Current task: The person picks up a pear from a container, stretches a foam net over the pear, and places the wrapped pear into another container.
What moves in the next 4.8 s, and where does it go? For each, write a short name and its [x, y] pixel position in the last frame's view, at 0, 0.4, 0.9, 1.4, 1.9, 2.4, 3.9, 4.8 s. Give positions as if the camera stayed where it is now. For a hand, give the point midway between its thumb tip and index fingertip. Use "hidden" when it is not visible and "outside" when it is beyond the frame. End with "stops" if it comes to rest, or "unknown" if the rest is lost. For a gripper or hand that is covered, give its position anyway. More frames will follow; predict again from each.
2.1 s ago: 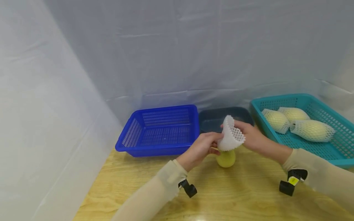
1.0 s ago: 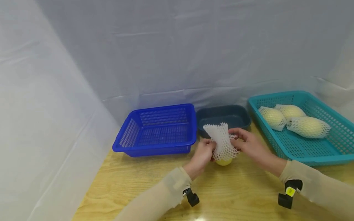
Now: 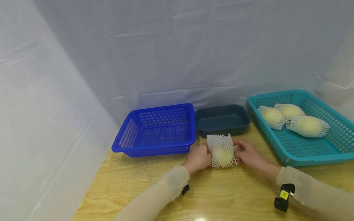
yellow pear: [223, 157] [223, 157] [223, 157] [223, 155] [222, 154] [223, 150] [221, 141] [223, 145]
white foam net sleeve: [222, 151] [223, 154] [222, 153] [222, 152] [222, 151] [221, 147] [221, 141] [223, 143]
left hand: [203, 151] [203, 154] [203, 154] [213, 155] [214, 154] [213, 149] [213, 138] [217, 137]
right hand: [226, 147] [226, 148] [224, 150] [223, 152] [218, 151] [219, 147] [222, 136] [222, 135]

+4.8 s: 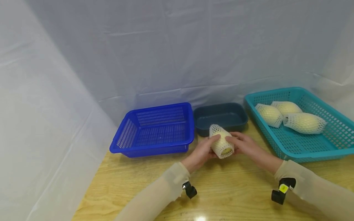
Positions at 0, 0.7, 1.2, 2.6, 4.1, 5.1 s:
white foam net sleeve: [221, 141] [221, 142] [222, 144] [223, 143] [224, 148] [221, 146]
left hand: [215, 136] [214, 137] [215, 139] [215, 142] [218, 148] [217, 147]
right hand: [220, 134] [220, 136] [219, 138] [222, 137] [222, 143] [221, 142]

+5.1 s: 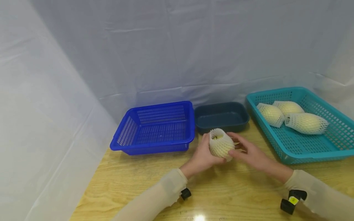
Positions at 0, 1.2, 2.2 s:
yellow pear: [222, 146] [239, 141] [271, 113]
white foam net sleeve: [221, 145] [239, 139] [269, 110]
left hand: [217, 146] [230, 148] [276, 147]
right hand: [221, 141] [232, 134] [260, 106]

